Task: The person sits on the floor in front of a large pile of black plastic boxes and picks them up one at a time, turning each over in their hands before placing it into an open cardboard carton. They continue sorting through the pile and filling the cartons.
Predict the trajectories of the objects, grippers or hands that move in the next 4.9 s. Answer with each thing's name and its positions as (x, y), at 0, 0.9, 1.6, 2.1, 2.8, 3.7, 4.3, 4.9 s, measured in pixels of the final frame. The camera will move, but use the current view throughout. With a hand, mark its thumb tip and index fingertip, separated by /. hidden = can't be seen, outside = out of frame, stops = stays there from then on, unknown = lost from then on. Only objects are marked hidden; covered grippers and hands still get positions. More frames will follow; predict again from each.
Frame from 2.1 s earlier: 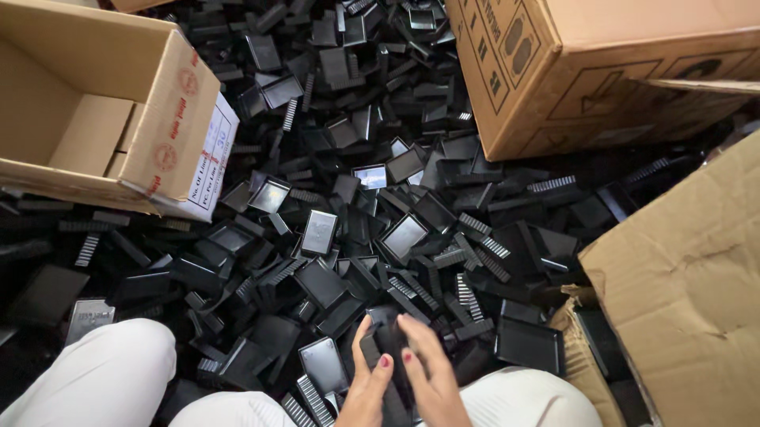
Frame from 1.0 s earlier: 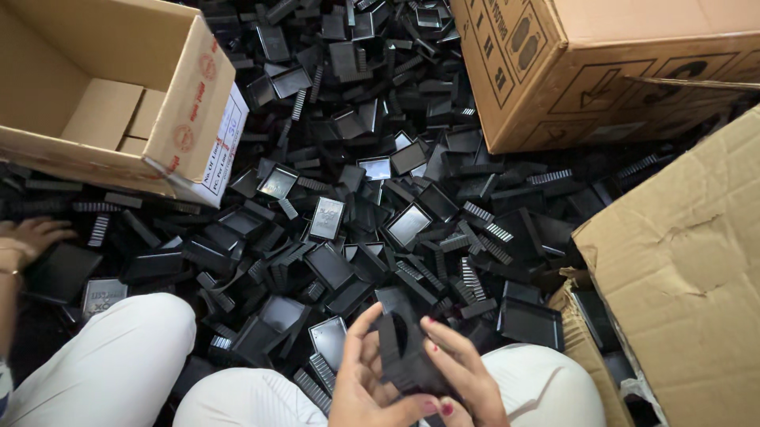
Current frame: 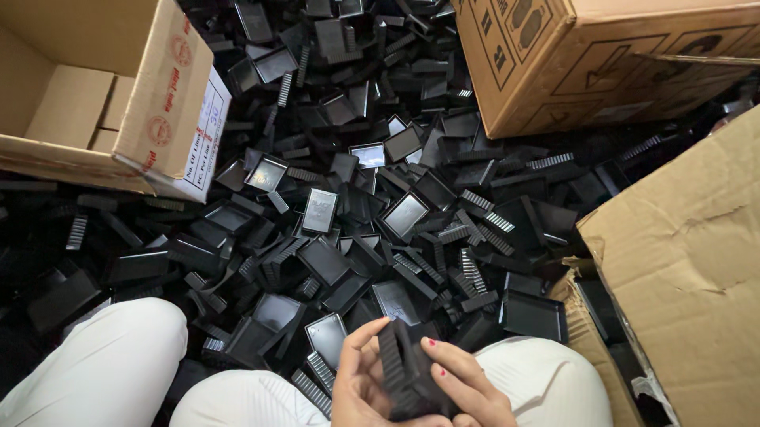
black plastic box: (411, 374) outside hidden hidden hidden hidden hidden hidden
black plastic box half: (395, 302) (395, 302) (395, 302) (360, 285) (386, 359) (391, 359) (392, 365) hidden
black plastic box half: hidden hidden hidden (434, 303) (424, 354) (420, 358) (415, 364) (657, 247)
left hand: (438, 419)/(387, 319) (269, 331)/(318, 266) (349, 323)/(335, 303) (349, 304)/(340, 285) (403, 379)/(362, 306) (400, 372)/(375, 309) (396, 366)/(374, 317) (364, 328)/(376, 265)
right hand: (460, 418)/(438, 368) (728, 306)/(715, 256) (390, 336)/(392, 287) (451, 295)/(427, 284) (426, 373)/(424, 315) (439, 376)/(427, 328) (412, 411)/(417, 340) (577, 340)/(590, 300)

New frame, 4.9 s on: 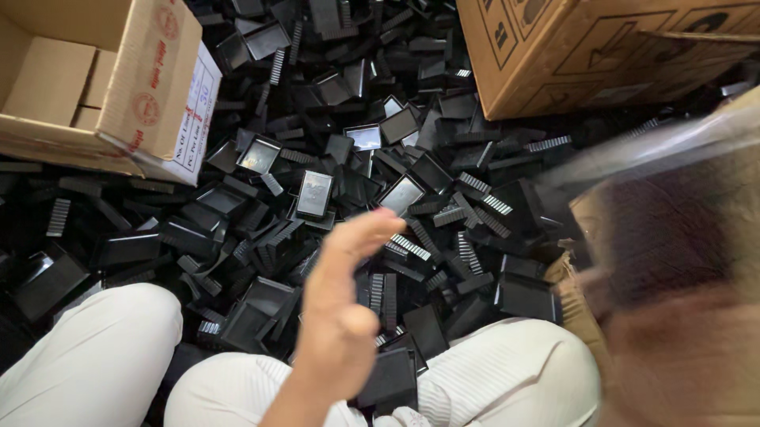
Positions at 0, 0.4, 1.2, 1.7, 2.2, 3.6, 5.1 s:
black plastic box half: hidden hidden (387, 302) (406, 330) (401, 345) hidden hidden
black plastic box half: hidden hidden (431, 271) (435, 319) (413, 341) hidden hidden
left hand: (362, 314)/(374, 249) (292, 340)/(287, 331) (370, 299)/(367, 302) (420, 348)/(395, 293) (423, 371)/(379, 299) (337, 280)/(320, 272) (417, 347)/(362, 283)
right hand: (574, 324)/(589, 284) (379, 312)/(374, 283) (426, 282)/(429, 252) (440, 352)/(443, 297) (433, 380)/(420, 327) (367, 324)/(370, 293) (407, 316)/(406, 272)

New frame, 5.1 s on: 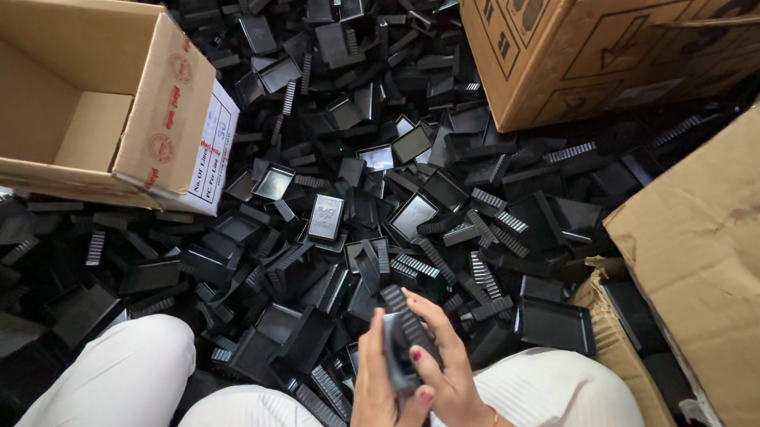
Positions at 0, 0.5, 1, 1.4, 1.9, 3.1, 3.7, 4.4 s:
black plastic box: (406, 336) (401, 337) (388, 359) (376, 394) hidden hidden hidden hidden
black plastic box: hidden hidden hidden hidden hidden (408, 309) (405, 329) (395, 323)
left hand: (427, 383)/(370, 311) (396, 353)/(366, 308) (375, 364)/(343, 314) (310, 351)/(337, 357) (303, 329)/(322, 326) (399, 317)/(392, 281) (420, 348)/(377, 296) (394, 338)/(378, 291)
right hand: (417, 348)/(415, 299) (426, 364)/(413, 311) (395, 406)/(387, 331) (394, 418)/(392, 381) (528, 250)/(530, 208) (444, 283)/(388, 290) (409, 324)/(388, 318) (412, 341)/(398, 292)

